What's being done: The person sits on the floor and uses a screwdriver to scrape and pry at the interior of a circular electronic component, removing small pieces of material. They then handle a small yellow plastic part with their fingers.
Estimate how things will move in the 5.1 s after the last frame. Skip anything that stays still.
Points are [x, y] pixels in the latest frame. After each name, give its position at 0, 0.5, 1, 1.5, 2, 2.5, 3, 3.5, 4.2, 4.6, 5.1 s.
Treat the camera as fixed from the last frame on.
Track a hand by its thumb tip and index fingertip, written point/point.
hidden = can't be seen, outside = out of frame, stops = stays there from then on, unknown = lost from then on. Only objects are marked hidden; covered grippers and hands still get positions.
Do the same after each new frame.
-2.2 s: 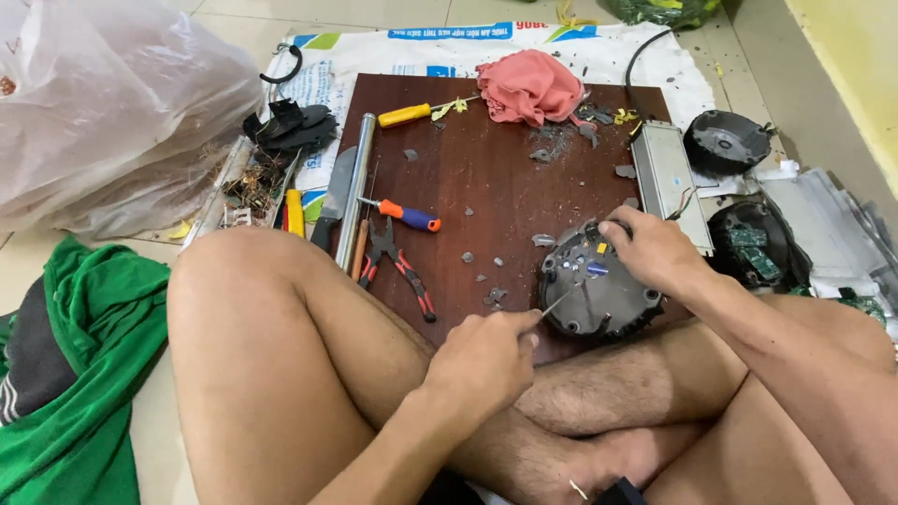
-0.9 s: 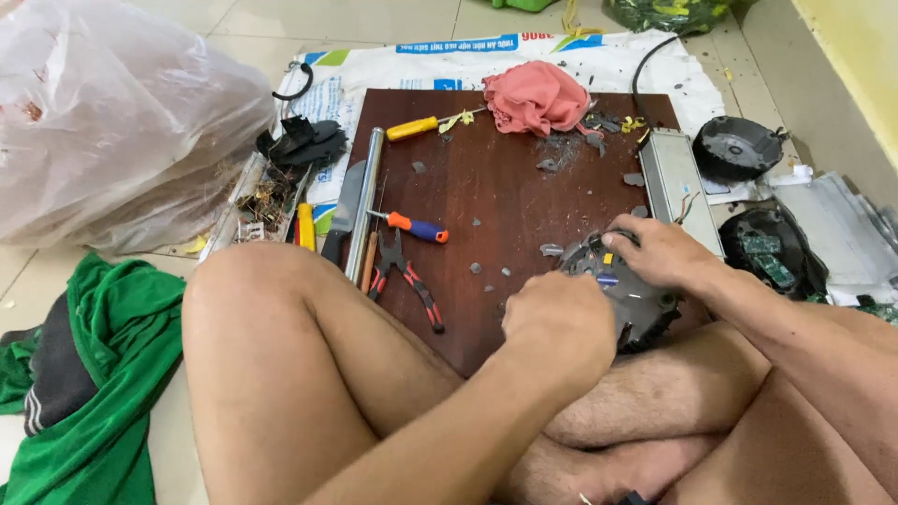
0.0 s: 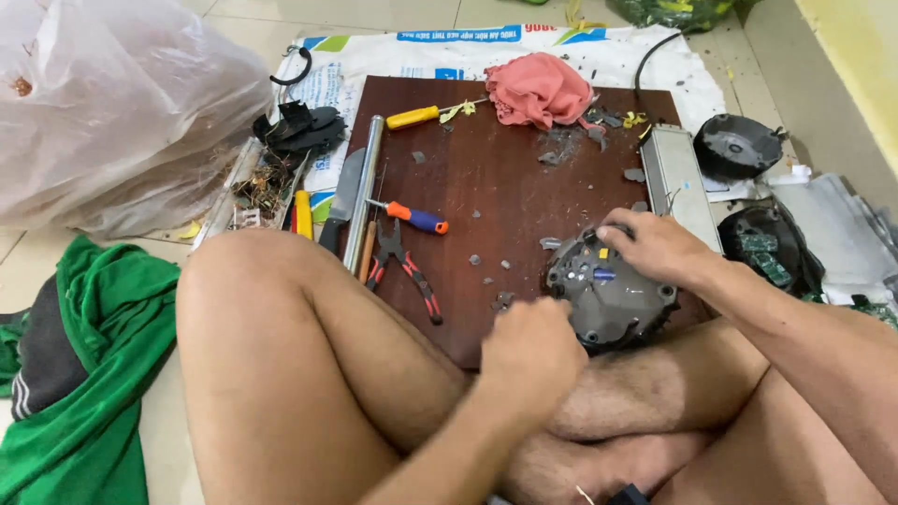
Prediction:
long screwdriver with dark blue handle: [574, 314] [574, 318] [577, 315] [571, 311] [592, 318] [546, 307] [570, 278] [556, 289] [538, 304] [568, 294] [574, 268]
left hand: [554, 341]/[560, 337] [564, 358]/[568, 325] [570, 338]/[575, 317] [556, 345]/[566, 321] [592, 343]/[588, 317] [545, 317]/[548, 300] [546, 283]/[538, 279] [541, 278]/[538, 285] [525, 316]/[533, 311] [559, 305]/[565, 294] [560, 282]/[563, 278]
right hand: [608, 234]/[608, 233] [613, 227]/[617, 225] [623, 226]/[630, 217] [614, 228]/[615, 234] [620, 229]/[623, 228] [614, 231]/[616, 231] [610, 234]/[610, 233] [609, 235]/[606, 233] [618, 206]/[629, 218] [627, 215]/[636, 219] [627, 215]/[635, 218]

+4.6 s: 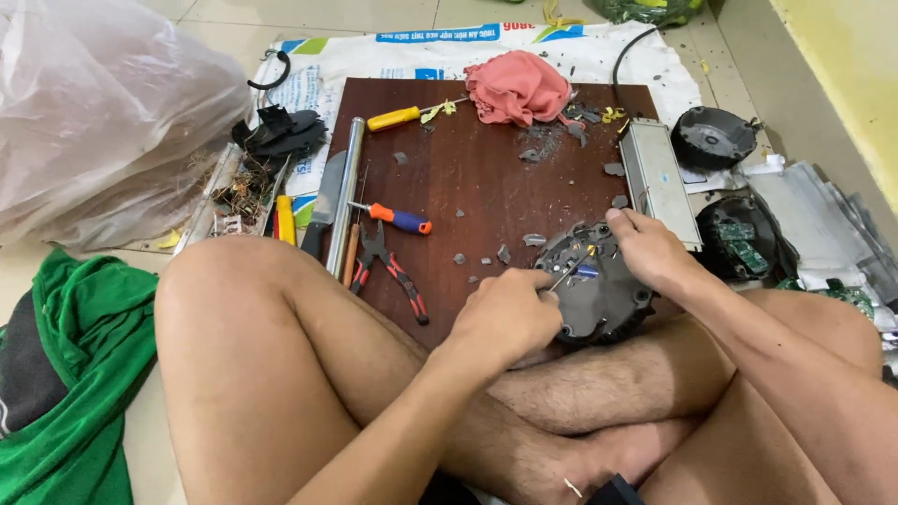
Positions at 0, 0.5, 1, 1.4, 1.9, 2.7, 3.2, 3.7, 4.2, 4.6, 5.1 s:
long screwdriver with dark blue handle: [553, 288] [559, 262] [557, 263] [555, 264] [552, 264] [537, 285] [528, 297] [536, 321] [523, 337] [545, 330] [573, 339]
round black housing with gray potting and cable: [592, 285] [591, 281] [599, 289] [559, 287] [581, 295] [570, 289] [586, 286] [587, 276] [582, 281] [565, 282] [575, 289]
left hand: [544, 298]/[550, 287] [546, 276]/[549, 272] [583, 231]/[563, 250] [655, 361]/[643, 353] [533, 272]/[539, 278] [626, 274]/[617, 269] [523, 326]/[533, 291] [523, 336]/[532, 327] [517, 362]/[515, 334] [542, 352]/[542, 328] [563, 362]/[567, 343]
right hand: [612, 209]/[621, 213] [612, 209]/[620, 212] [609, 214]/[600, 232] [583, 228]/[587, 245] [602, 225]/[599, 235] [602, 257]/[605, 255] [602, 220]/[602, 222] [647, 230]/[645, 242] [628, 233]/[624, 244] [624, 240]/[595, 222] [602, 224]/[582, 227]

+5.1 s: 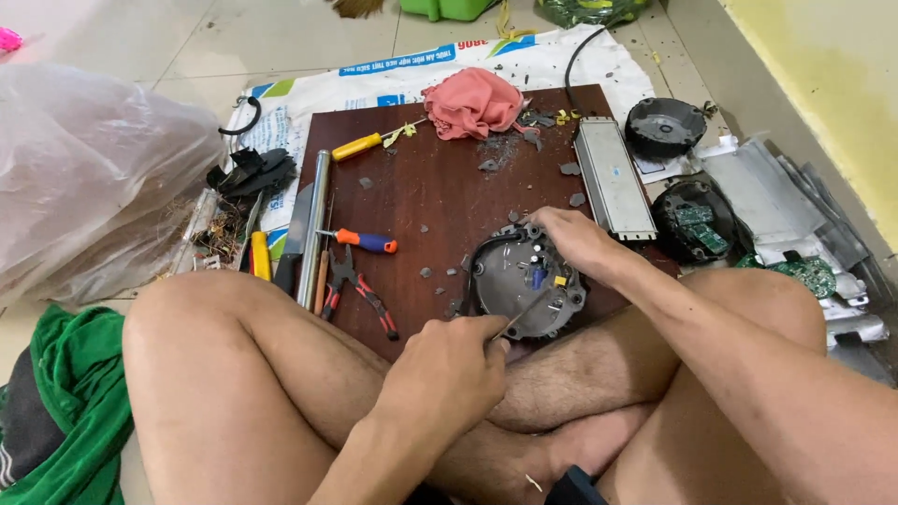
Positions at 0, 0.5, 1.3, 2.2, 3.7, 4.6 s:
long screwdriver with dark blue handle: [505, 328] [515, 330] hidden [489, 325] [487, 288] [499, 297]
round black housing with gray potting and cable: [526, 283] [528, 285] [549, 272] [541, 270] [542, 244] [551, 242]
left hand: [493, 351]/[504, 333] [499, 354]/[509, 336] [552, 340]/[551, 337] [466, 345]/[465, 348] [461, 296]/[472, 298] [483, 334]/[494, 325]
right hand: [539, 219]/[529, 224] [526, 217]/[538, 223] [544, 191]/[576, 210] [543, 207]/[571, 221] [570, 189]/[574, 187] [554, 175]/[570, 194]

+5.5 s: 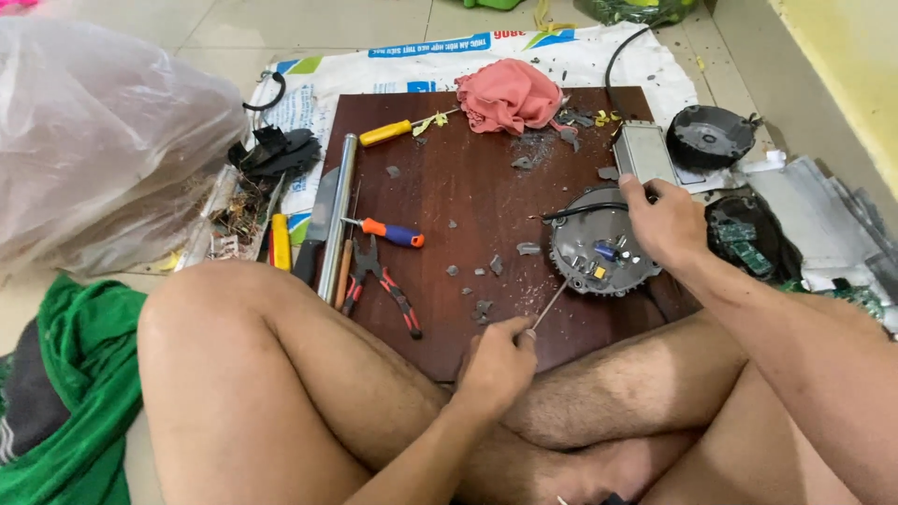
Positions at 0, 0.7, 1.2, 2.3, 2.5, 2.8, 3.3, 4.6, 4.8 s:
long screwdriver with dark blue handle: [535, 324] [523, 329] [511, 317] [532, 330] [527, 346] [537, 343] [532, 360] [543, 309] [531, 300]
round black housing with gray potting and cable: [602, 244] [587, 256] [591, 267] [584, 283] [578, 269] [586, 265] [588, 283] stops
left hand: [522, 341]/[533, 323] [518, 346]/[523, 325] [488, 334]/[503, 338] [521, 341]/[526, 333] [526, 356]/[533, 346] [525, 354]/[538, 347] [516, 377]/[529, 364] [562, 337]/[564, 324] [543, 321]/[550, 317]
right hand: [628, 183]/[642, 197] [618, 197]/[629, 213] [582, 202]/[609, 208] [590, 208]/[611, 214] [626, 213]/[628, 226] [605, 198]/[614, 188] [588, 221]/[595, 221] [594, 216]/[600, 220] [594, 216]/[603, 221]

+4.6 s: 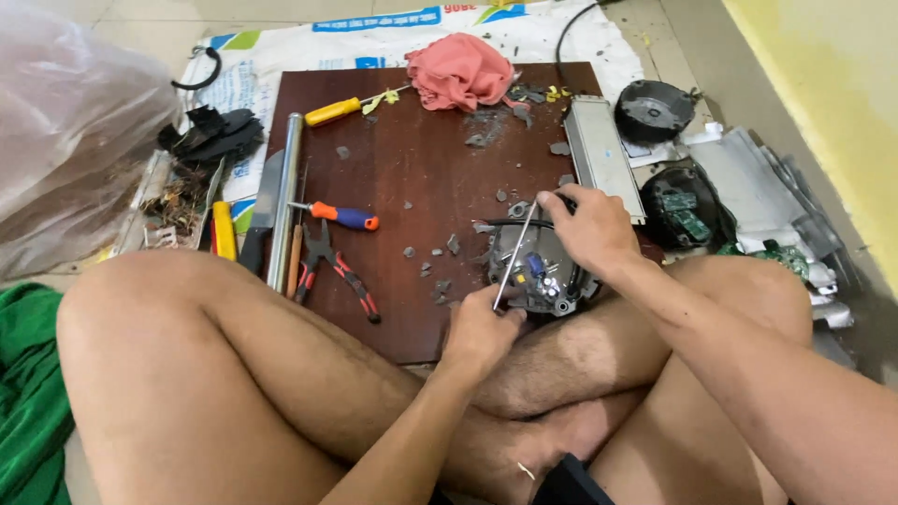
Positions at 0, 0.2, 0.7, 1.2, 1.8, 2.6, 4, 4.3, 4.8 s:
long screwdriver with dark blue handle: [501, 290] [489, 282] [438, 303] [480, 337] [488, 342] [525, 363] [482, 315] [474, 308] [474, 287]
left hand: [520, 317]/[522, 305] [502, 302]/[508, 298] [444, 324]/[437, 316] [463, 354]/[479, 336] [467, 366]/[484, 343] [513, 380]/[526, 348] [472, 336]/[481, 323] [453, 321]/[465, 316] [445, 313]/[453, 308]
right hand: [547, 197]/[553, 201] [547, 197]/[556, 201] [551, 195]/[556, 201] [549, 197]/[563, 195] [548, 202]/[565, 195] [541, 203]/[556, 201] [554, 195]/[570, 195] [553, 198]/[565, 198] [541, 200]/[558, 199]

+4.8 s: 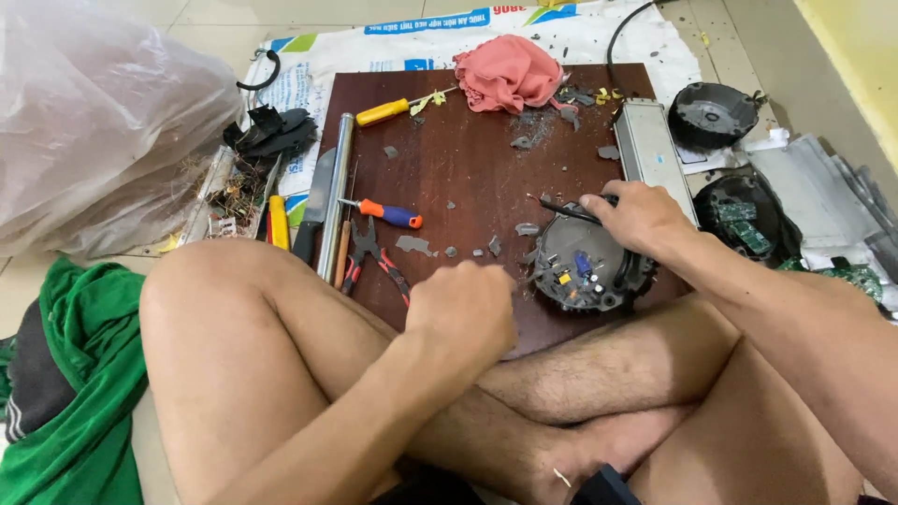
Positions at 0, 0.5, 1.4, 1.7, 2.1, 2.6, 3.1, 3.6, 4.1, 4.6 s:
long screwdriver with dark blue handle: [518, 286] [517, 298] [515, 318] [522, 331] [536, 325] [550, 317] [578, 291] [538, 317] [536, 303] [530, 306]
left hand: [487, 310]/[494, 306] [511, 270]/[519, 278] [510, 342]/[512, 328] [518, 367]/[531, 336] [543, 341]/[535, 338] [548, 359]/[539, 321] [589, 301]/[577, 289] [543, 322]/[543, 310] [529, 333]/[537, 311] [525, 332]/[531, 313]
right hand: [587, 200]/[604, 199] [581, 201]/[599, 199] [588, 204]/[607, 206] [594, 205]/[613, 209] [598, 212]/[615, 201] [611, 207]/[629, 203] [623, 209]/[644, 211] [620, 210]/[640, 210] [610, 205]/[629, 202] [610, 205]/[628, 202]

